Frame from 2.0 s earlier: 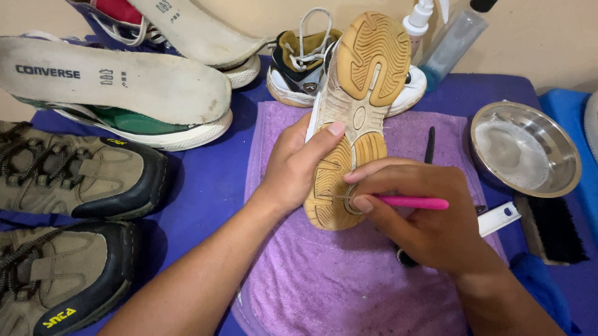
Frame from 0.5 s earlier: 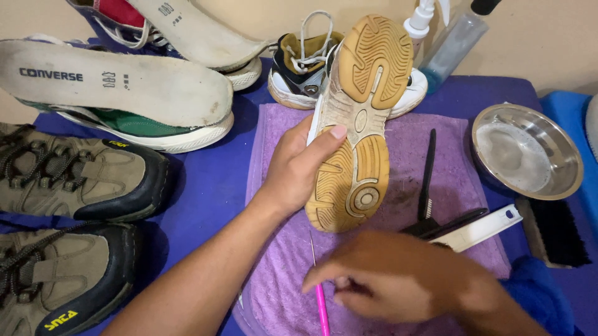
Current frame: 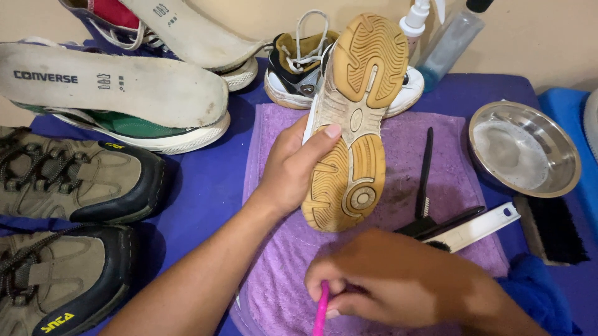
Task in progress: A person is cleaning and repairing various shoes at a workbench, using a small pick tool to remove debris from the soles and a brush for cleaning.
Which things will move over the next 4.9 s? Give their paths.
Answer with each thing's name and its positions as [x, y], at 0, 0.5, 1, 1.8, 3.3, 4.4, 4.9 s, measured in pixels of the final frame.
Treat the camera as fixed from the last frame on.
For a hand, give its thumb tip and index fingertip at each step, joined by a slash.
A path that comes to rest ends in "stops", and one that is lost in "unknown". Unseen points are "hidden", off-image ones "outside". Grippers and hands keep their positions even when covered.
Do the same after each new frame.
pink-handled pick tool: [323, 299] [427, 181] [405, 189] [390, 202] [373, 190] [376, 193] [380, 189]
left hand: [335, 128]/[350, 115] [319, 116]/[350, 121] [321, 120]/[351, 118] [323, 117]/[350, 113] [317, 116]/[345, 113] [321, 118]/[348, 115] [321, 119]/[347, 116]
right hand: [322, 313]/[324, 304] [405, 175]/[415, 170] [384, 181]/[379, 180] [370, 196]/[369, 192] [363, 197]/[377, 197] [362, 196]/[373, 190] [363, 194]/[366, 188]

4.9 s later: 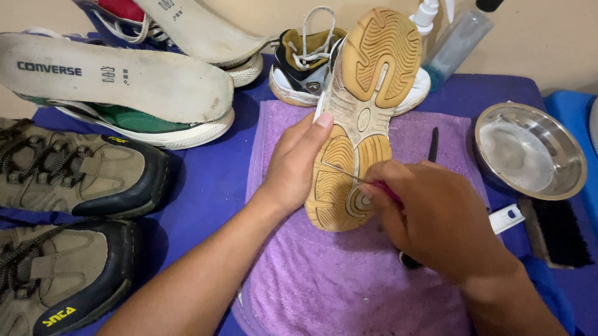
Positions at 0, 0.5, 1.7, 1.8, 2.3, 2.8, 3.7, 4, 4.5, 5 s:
pink-handled pick tool: [383, 189] [380, 183] [392, 178] [397, 184] [401, 232] [371, 246] [402, 235] [415, 235] [409, 213] [421, 210]
right hand: [366, 193]/[369, 187] [365, 188]/[374, 185] [378, 176]/[382, 182] [379, 177]/[382, 184] [370, 241]/[395, 247] [375, 239]/[402, 249] [395, 252]/[400, 250] [397, 254]/[406, 249] [406, 216]/[363, 194] [412, 202]/[371, 162]

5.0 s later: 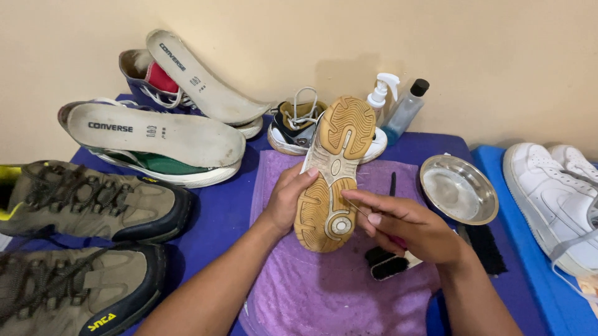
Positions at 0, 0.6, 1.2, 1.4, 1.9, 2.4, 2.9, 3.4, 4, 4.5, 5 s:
pink-handled pick tool: [381, 227] [376, 222] [409, 197] [408, 194] [382, 196] [382, 199] [381, 204] [425, 176] [400, 171] [417, 159] [402, 184]
left hand: [319, 167]/[335, 167] [318, 166]/[332, 166] [318, 168]/[332, 165] [319, 168]/[333, 166] [317, 169]/[334, 166] [318, 172]/[340, 163] [314, 176]/[331, 165] [314, 177]/[334, 156] [315, 174]/[328, 150] [312, 169]/[328, 157] [312, 157]/[337, 161]
right hand: [375, 221]/[346, 194] [374, 209]/[347, 188] [381, 188]/[377, 178] [377, 179]/[379, 167] [360, 180]/[359, 163] [363, 180]/[357, 163] [362, 186]/[359, 165] [413, 180]/[411, 141] [393, 168]/[407, 134] [421, 173]/[416, 144] [395, 183]/[379, 181]

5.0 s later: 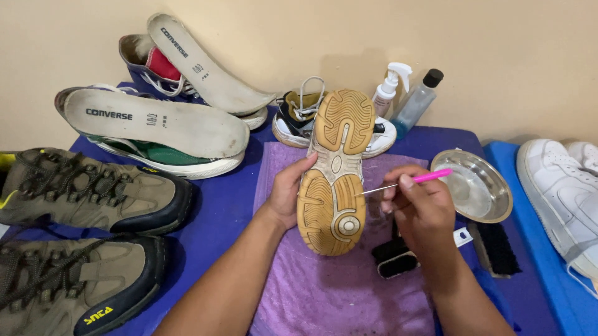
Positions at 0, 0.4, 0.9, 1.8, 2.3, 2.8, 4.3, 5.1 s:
white sneaker with tan sole: [336, 168] [340, 170] [343, 171] [351, 175] [352, 175] [348, 176] stops
pink-handled pick tool: [414, 180] [421, 178] [404, 191] [425, 190] [410, 202] [445, 184] [409, 216] [417, 210]
left hand: [318, 149]/[345, 154] [322, 159]/[341, 158] [326, 164]/[343, 152] [328, 168]/[347, 160] [328, 168]/[347, 162] [325, 165]/[346, 163] [322, 178]/[357, 170] [322, 172]/[350, 172]
right hand: [407, 178]/[389, 176] [420, 172]/[402, 179] [392, 187]/[386, 190] [422, 187]/[401, 193] [396, 199]/[383, 201] [446, 176]/[418, 187] [396, 210]/[396, 201] [403, 203]/[407, 194]

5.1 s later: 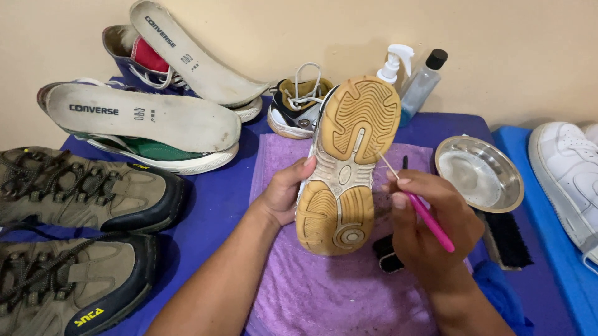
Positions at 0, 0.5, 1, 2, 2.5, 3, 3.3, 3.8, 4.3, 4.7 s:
white sneaker with tan sole: [345, 171] [345, 171] [344, 172] [346, 175] [334, 163] stops
pink-handled pick tool: [415, 203] [399, 197] [419, 200] [417, 205] [433, 190] [413, 181] [414, 186] [399, 186] [388, 201] [405, 190]
left hand: [315, 164]/[346, 163] [315, 167]/[347, 166] [314, 166]/[348, 165] [313, 173]/[346, 170] [307, 148]/[334, 147] [318, 157]/[340, 155] [321, 156]/[336, 151] stops
right hand: [400, 196]/[404, 185] [388, 193]/[389, 177] [406, 193]/[407, 176] [402, 195]/[401, 185] [417, 180]/[405, 190] [394, 177]/[389, 166] [392, 181]/[382, 189] [377, 184]/[373, 187] [363, 195]/[364, 196] [385, 191]/[383, 198]

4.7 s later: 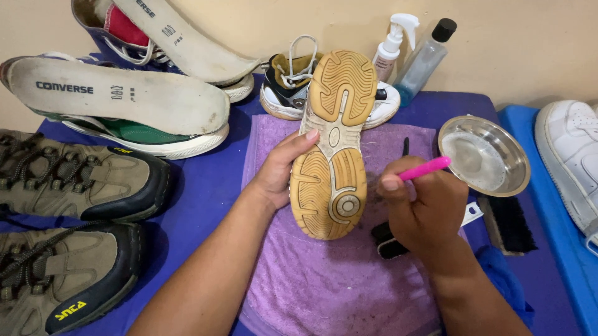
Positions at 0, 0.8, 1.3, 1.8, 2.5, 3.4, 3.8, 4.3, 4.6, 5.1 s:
pink-handled pick tool: [409, 174] [389, 171] [409, 179] [404, 216] [410, 179] [438, 162] [413, 145] [367, 185] [368, 174] [390, 150]
right hand: [387, 175]/[384, 182] [366, 173]/[367, 180] [369, 173]/[377, 194] [378, 236]/[355, 207] [376, 175]/[384, 184] [415, 133]/[414, 173] [394, 146]/[389, 161] [357, 204]/[361, 188] [362, 193]/[367, 175] [383, 148]/[375, 145]

